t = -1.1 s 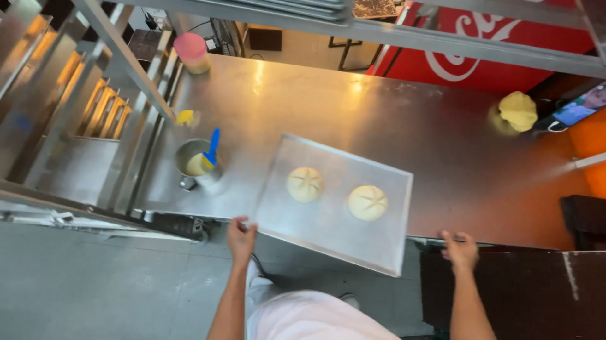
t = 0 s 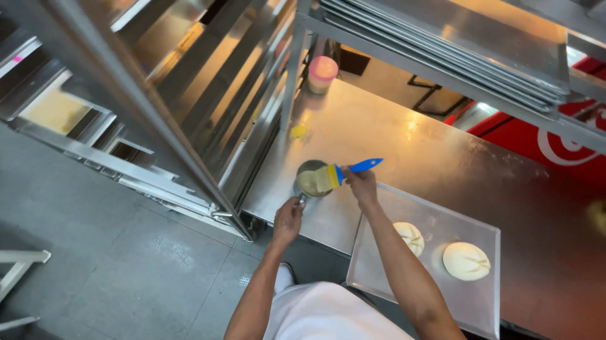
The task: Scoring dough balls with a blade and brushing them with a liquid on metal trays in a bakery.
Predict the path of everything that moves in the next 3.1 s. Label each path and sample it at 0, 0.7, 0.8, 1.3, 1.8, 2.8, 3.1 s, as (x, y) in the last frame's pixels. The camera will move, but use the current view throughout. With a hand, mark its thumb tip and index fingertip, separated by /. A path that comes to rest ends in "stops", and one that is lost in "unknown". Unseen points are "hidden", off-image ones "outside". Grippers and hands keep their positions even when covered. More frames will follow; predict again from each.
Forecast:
blue and yellow pastry brush: (343, 172) (443, 227) (455, 244) (509, 271) (509, 280) (424, 263) (459, 248)
left hand: (303, 204)/(303, 204) (271, 290)/(264, 286) (275, 307)/(268, 306) (291, 297)/(284, 298) (271, 273)/(265, 274) (241, 278)/(239, 281) (256, 287)/(252, 291)
right hand: (342, 166)/(344, 169) (451, 223)/(450, 228) (465, 239)/(465, 249) (522, 269)/(518, 279) (520, 277)/(516, 286) (421, 263)/(423, 257) (466, 244)/(458, 243)

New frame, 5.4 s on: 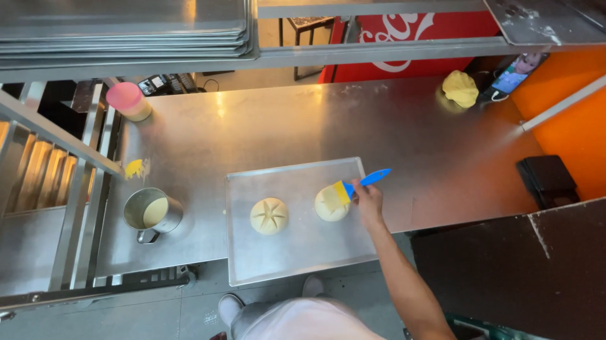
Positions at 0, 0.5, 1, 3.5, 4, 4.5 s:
blue and yellow pastry brush: (355, 187) (315, 220) (259, 212) (151, 203) stops
right hand: (358, 180)/(358, 182) (312, 225)/(307, 215) (236, 216)/(231, 207) (345, 274)/(343, 270) (389, 282)/(392, 277) outside

